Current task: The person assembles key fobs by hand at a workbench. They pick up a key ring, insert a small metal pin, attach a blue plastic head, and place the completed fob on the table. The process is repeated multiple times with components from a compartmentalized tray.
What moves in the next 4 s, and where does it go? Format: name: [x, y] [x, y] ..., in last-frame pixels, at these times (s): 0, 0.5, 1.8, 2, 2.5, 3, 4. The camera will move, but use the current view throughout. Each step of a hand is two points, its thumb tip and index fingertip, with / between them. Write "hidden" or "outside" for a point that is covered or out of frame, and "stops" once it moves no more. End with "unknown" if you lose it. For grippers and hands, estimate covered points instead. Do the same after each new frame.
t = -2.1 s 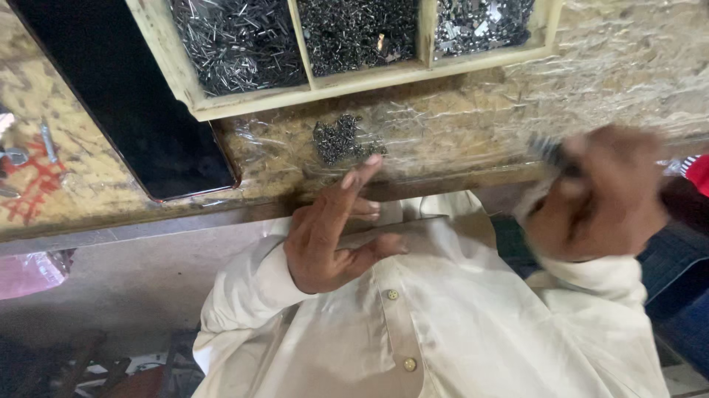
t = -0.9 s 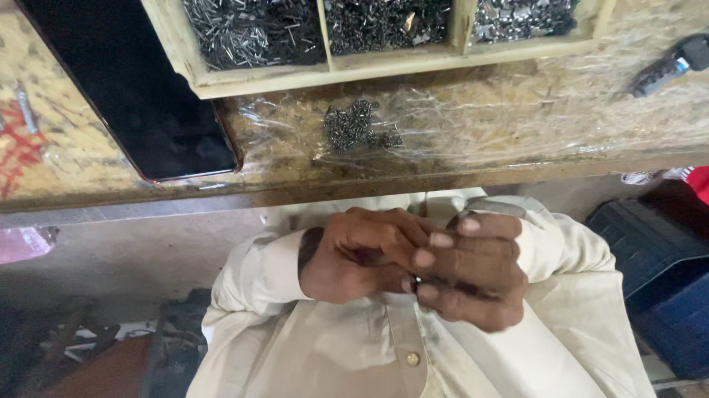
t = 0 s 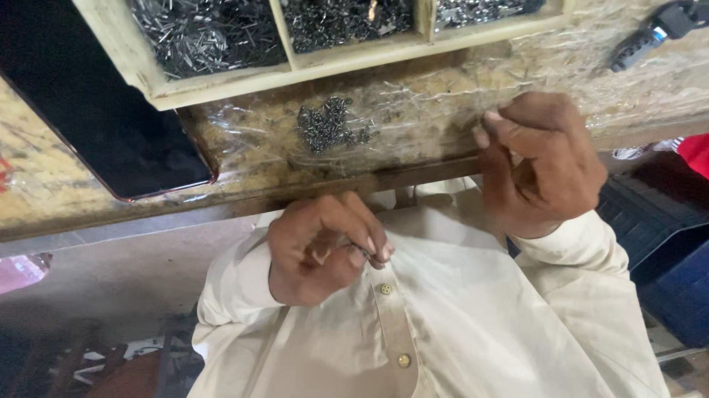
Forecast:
small metal lock core: [369, 254] [380, 223] [390, 214] [362, 225] [377, 183] [377, 178] [345, 193]
left hand: [354, 244]/[356, 237] [368, 216]/[369, 206] [379, 221]/[375, 206] [358, 218]/[357, 208] [375, 191]/[369, 178] [373, 189]/[370, 172] [346, 195]/[347, 185]
right hand: [490, 118]/[499, 119] [436, 121]/[444, 129] [390, 212]/[390, 202] [346, 158]/[318, 104] [355, 28]/[310, 10] [332, 21]/[305, 12] [419, 95]/[397, 93]

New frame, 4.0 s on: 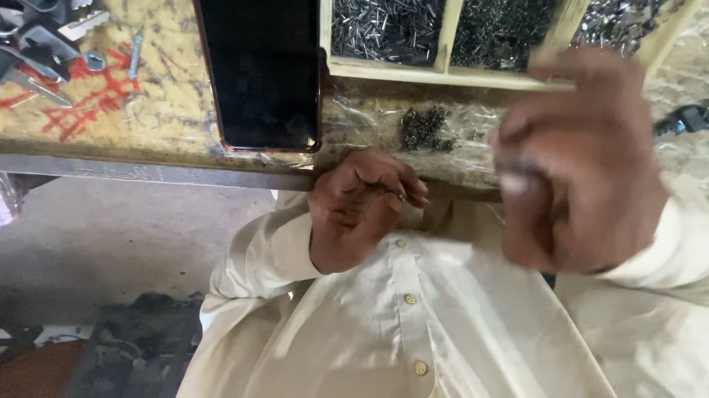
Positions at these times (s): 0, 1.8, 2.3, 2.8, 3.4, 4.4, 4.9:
small metal lock core: [399, 196] [426, 203] [413, 213] [428, 239] [417, 239] hidden hidden
grey metal lock barrel: hidden hidden [458, 194] [432, 224] [429, 212] [435, 222] [427, 211]
left hand: [399, 198]/[404, 189] [416, 206]/[422, 198] [407, 208]/[412, 203] [415, 237]/[424, 231] [410, 236]/[415, 230] [425, 226]/[429, 212] [421, 239]/[433, 232]

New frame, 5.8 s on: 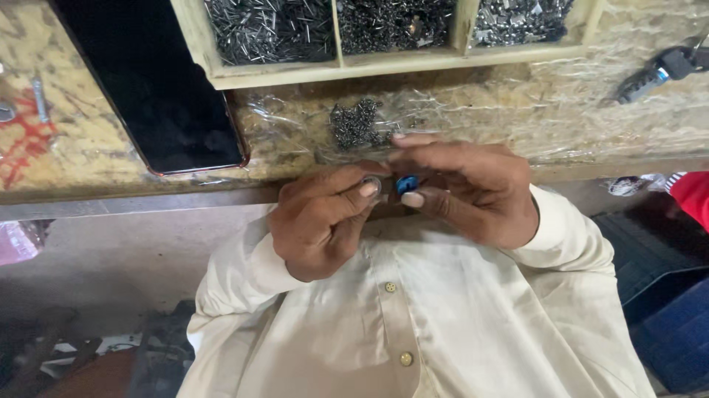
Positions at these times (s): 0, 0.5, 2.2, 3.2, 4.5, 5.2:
black keys on ring with lock cylinder: [662, 72] [662, 72] [445, 164] hidden hidden hidden
grey metal lock barrel: [373, 186] hidden [388, 206] hidden hidden hidden
blue cap: [407, 184] [397, 201] hidden hidden hidden hidden
small metal lock core: hidden hidden hidden hidden [394, 240] [392, 223]
left hand: [380, 192]/[368, 195] [382, 201]/[380, 195] [388, 201]/[384, 182] [395, 231]/[345, 143] [378, 244]/[373, 234] [382, 227]/[386, 217]
right hand: [437, 193]/[430, 162] [414, 208]/[417, 187] [437, 188]/[403, 176] unknown

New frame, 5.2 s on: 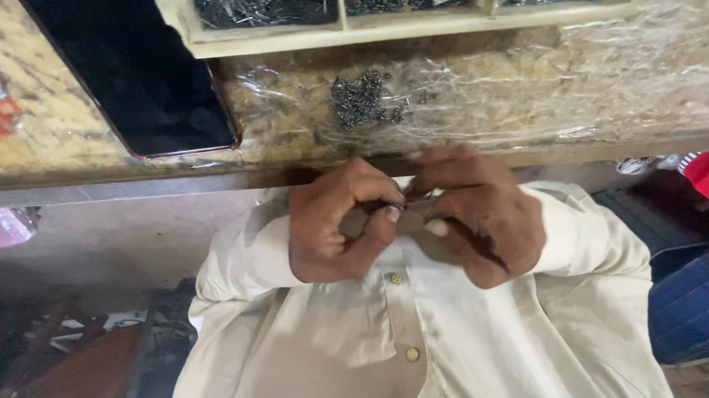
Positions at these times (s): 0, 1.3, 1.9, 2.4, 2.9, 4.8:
small metal lock core: [398, 207] [386, 198] [389, 196] [401, 199] [407, 205] [402, 160]
left hand: [386, 211]/[391, 200] [388, 196]/[389, 188] [390, 202]/[391, 191] [394, 204]/[395, 202] [400, 208]/[402, 199] [390, 160]/[394, 154]
right hand: [455, 201]/[453, 191] [469, 111]/[466, 91] [460, 140]/[457, 124] [425, 213]/[438, 204] [429, 202]/[436, 197] outside

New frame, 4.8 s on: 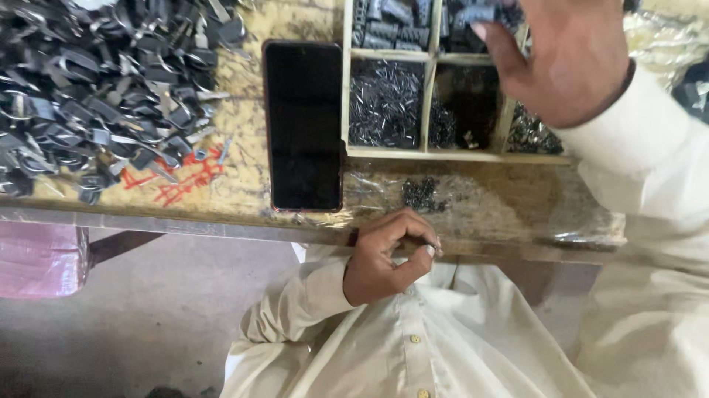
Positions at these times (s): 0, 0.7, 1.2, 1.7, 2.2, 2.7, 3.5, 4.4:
small metal lock core: [434, 251] [423, 277] [433, 284] hidden hidden hidden hidden hidden
grey metal lock barrel: hidden [441, 262] [441, 290] [443, 276] [439, 295] hidden hidden [425, 294]
blue cap: hidden hidden hidden hidden hidden [584, 95] [439, 261] [424, 285]
left hand: [425, 251]/[428, 246] [417, 271]/[425, 269] [427, 291]/[421, 284] [432, 278]/[426, 271] [436, 297]/[447, 287] [437, 277]/[440, 272] [415, 260]/[427, 242] [425, 293]/[432, 275]
right hand: [505, 36]/[510, 18] [453, 271]/[455, 249] [445, 290]/[452, 268] [459, 275]/[462, 265] unknown

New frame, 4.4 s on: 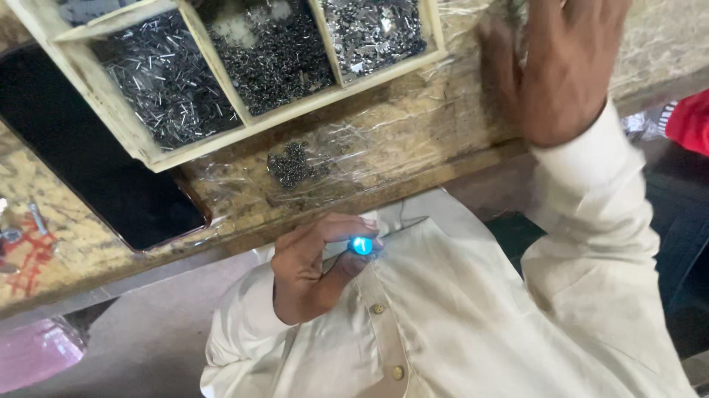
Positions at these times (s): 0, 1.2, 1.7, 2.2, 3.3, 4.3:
grey metal lock barrel: [367, 252] hidden [495, 88] hidden hidden hidden
blue cap: [361, 244] [351, 233] [513, 97] hidden [472, 54] [472, 54]
black keys on ring: hidden [386, 220] [528, 98] hidden [490, 49] [490, 49]
small metal lock core: hidden hidden hidden hidden [370, 258] [367, 273]
left hand: [367, 249]/[366, 231] [343, 226]/[339, 211] [369, 247]/[320, 196] [370, 230]/[347, 196] [366, 267]/[372, 260] [359, 276]/[363, 265]
right hand: [521, 36]/[524, 2] [406, 218]/[397, 214] [508, 128]/[518, 97] unknown

